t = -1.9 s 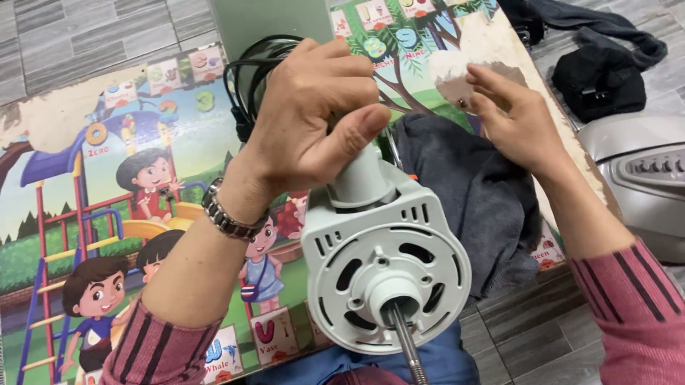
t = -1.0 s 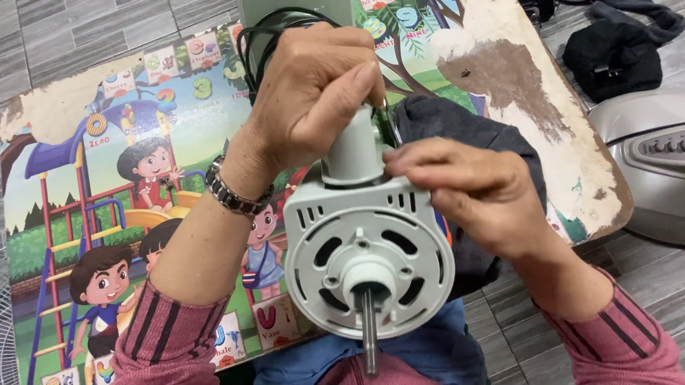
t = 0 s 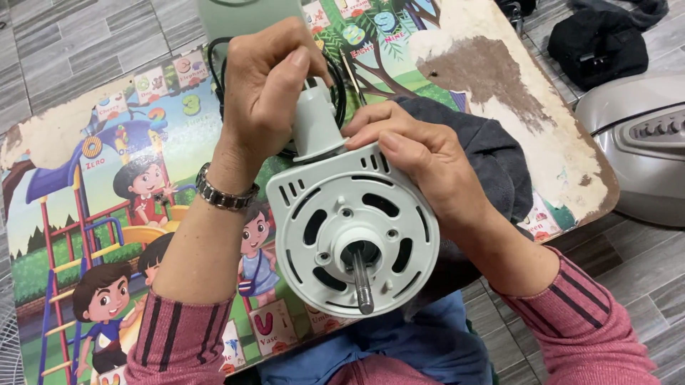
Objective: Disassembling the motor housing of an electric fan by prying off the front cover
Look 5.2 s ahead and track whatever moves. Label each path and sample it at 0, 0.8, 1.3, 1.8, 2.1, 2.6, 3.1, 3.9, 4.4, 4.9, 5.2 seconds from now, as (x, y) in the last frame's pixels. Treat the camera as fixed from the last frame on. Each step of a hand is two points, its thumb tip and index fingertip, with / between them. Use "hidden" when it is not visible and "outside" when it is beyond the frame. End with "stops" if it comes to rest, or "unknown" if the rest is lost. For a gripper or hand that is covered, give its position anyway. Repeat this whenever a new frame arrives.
round pale green vented front cover: (354, 232) (353, 232) (353, 227) (351, 231) (350, 231) (347, 233) (347, 233) (345, 236) (344, 237) (336, 238) (339, 238)
electric fan body with motor housing: (318, 134) (318, 133) (315, 129) (313, 131) (311, 132) (306, 131) (305, 132) (302, 137) (300, 138) (291, 140) (294, 138)
left hand: (303, 63)/(324, 86) (300, 61)/(327, 84) (294, 55)/(323, 81) (289, 59)/(312, 81) (282, 60)/(304, 85) (271, 58)/(295, 82) (271, 60)/(292, 83) (271, 60)/(290, 84) (273, 64)/(291, 85) (268, 59)/(291, 83) (265, 59)/(289, 82)
right hand: (385, 144)/(353, 156) (385, 142)/(351, 154) (385, 144)/(352, 152) (388, 145)/(353, 153) (389, 149)/(356, 156) (387, 152)/(357, 157) (391, 152)/(360, 155) (380, 186)/(348, 166) (378, 186)/(346, 168) (368, 190)/(333, 166) (376, 192)/(343, 160)

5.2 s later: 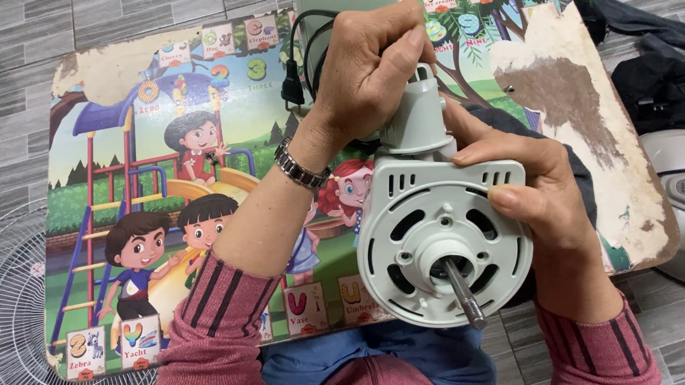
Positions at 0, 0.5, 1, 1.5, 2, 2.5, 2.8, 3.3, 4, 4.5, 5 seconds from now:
round pale green vented front cover: (444, 244) (440, 244) (433, 239) (435, 239) (443, 235) (457, 230) stops
electric fan body with motor housing: (416, 128) (415, 129) (410, 126) (408, 126) (415, 121) (435, 115) (438, 116) (442, 110) stops
left hand: (418, 36)/(424, 68) (416, 36)/(425, 64) (415, 38)/(415, 64) (411, 39)/(415, 66) (418, 34)/(429, 51) (456, 110)/(461, 77) (441, 135)/(464, 68) (441, 136)/(443, 139) (439, 155)/(441, 169) (439, 157)/(463, 157) (437, 148)/(454, 162)
right hand: (497, 203)/(461, 162) (488, 206)/(458, 161) (484, 204)/(454, 160) (488, 196)/(453, 162) (497, 190)/(461, 152) (504, 183)/(472, 147) (509, 186)/(474, 151) (512, 188)/(477, 150) (508, 192)/(477, 150) (512, 193)/(477, 150) (507, 190)/(474, 145)

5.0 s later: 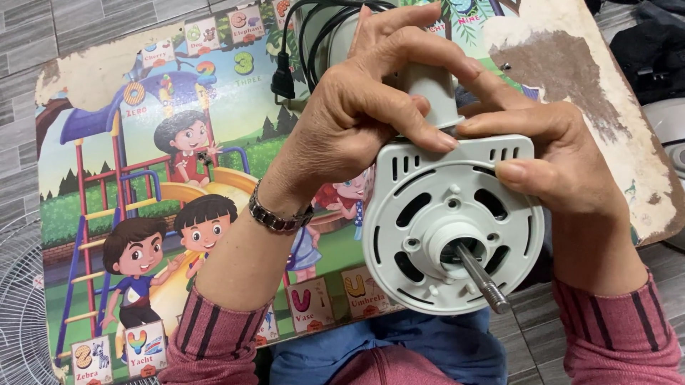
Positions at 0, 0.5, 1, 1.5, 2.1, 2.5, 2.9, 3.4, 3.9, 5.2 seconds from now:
left hand: (427, 140)/(444, 154) (427, 127)/(447, 158) (424, 125)/(445, 159) (423, 127)/(443, 158) (427, 127)/(450, 153) (429, 147)/(460, 144) (433, 137)/(462, 154) (427, 143)/(455, 154) (423, 153)/(456, 158) (443, 139)/(471, 145)
right hand: (501, 180)/(466, 134) (507, 184)/(467, 136) (495, 182)/(459, 150) (499, 186)/(462, 146) (500, 186)/(460, 147) (498, 188)/(462, 126) (502, 184)/(464, 125) (559, 168)/(461, 122) (497, 224)/(479, 123) (500, 234)/(491, 159)

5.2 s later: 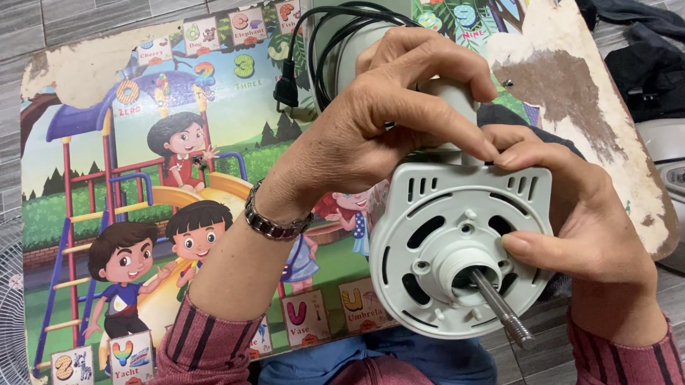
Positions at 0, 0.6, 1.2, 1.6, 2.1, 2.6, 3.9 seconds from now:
round pale green vented front cover: (462, 250) (462, 251) (461, 251) (470, 251) (458, 249) (459, 262) (488, 281)
electric fan body with motor housing: (452, 120) (451, 128) (450, 133) (453, 139) (445, 140) (445, 146) (410, 177)
left hand: (456, 154)/(488, 163) (449, 148)/(480, 139) (463, 147)/(481, 98) (466, 151)/(483, 104) (456, 153)/(478, 101) (456, 157)/(477, 119) (458, 141)/(477, 105)
right hand: (507, 252)/(502, 176) (509, 251)/(503, 176) (504, 238)/(494, 169) (519, 231)/(513, 170) (446, 327)/(518, 236) (444, 335)/(524, 248) (483, 382)/(593, 257)

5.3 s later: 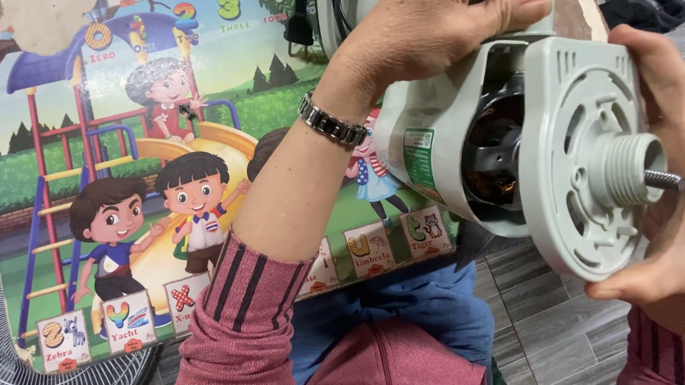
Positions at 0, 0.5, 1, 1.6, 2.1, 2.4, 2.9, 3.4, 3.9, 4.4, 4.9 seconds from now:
round pale green vented front cover: hidden hidden (569, 12) outside outside outside outside outside outside outside outside
electric fan body with motor housing: (471, 118) (470, 116) (516, 124) (525, 107) (514, 111) (510, 115) (510, 115) (509, 117) (504, 117) (505, 119) (534, 111)
left hand: (532, 13)/(506, 40) (517, 17)/(504, 23) (554, 24)/outside outside outside outside outside outside outside outside outside

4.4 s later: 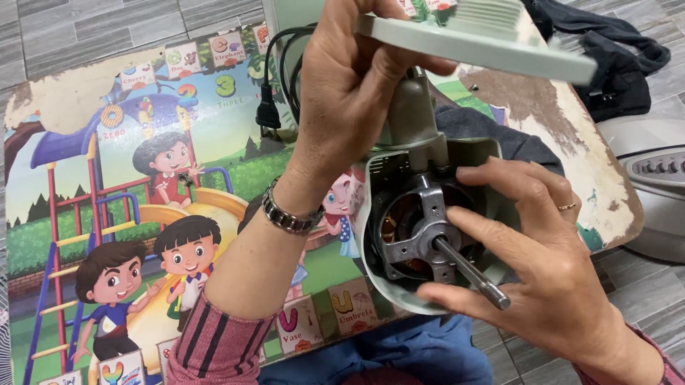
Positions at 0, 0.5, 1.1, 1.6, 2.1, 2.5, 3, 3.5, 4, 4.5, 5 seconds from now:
round pale green vented front cover: (477, 45) (494, 54) (477, 70) (514, 259) (463, 247) (451, 234) (441, 222) (439, 222) (443, 225) (446, 230) (449, 228)
electric fan body with motor housing: (422, 192) (437, 190) (432, 182) (409, 164) (409, 132) (409, 118) (409, 114) (408, 116) (411, 116) stops
left hand: (412, 45)/(406, 12) (426, 50)/(421, 19) (419, 52)/outside (368, 20)/outside (371, 21)/outside (376, 22)/outside (379, 27)/outside (362, 58)/(377, 13) (388, 197)/(386, 143) (380, 181)/(385, 144) (381, 176)/(392, 149)
right hand: (429, 296)/(445, 221) outside (542, 165)/outside (506, 377)/(569, 233) (482, 351)/(455, 232) (449, 331)/(466, 178) (426, 316)/(448, 171) (421, 321)/(445, 172) (431, 348)/(481, 174) (506, 144)/(465, 136) (498, 142)/(466, 136)

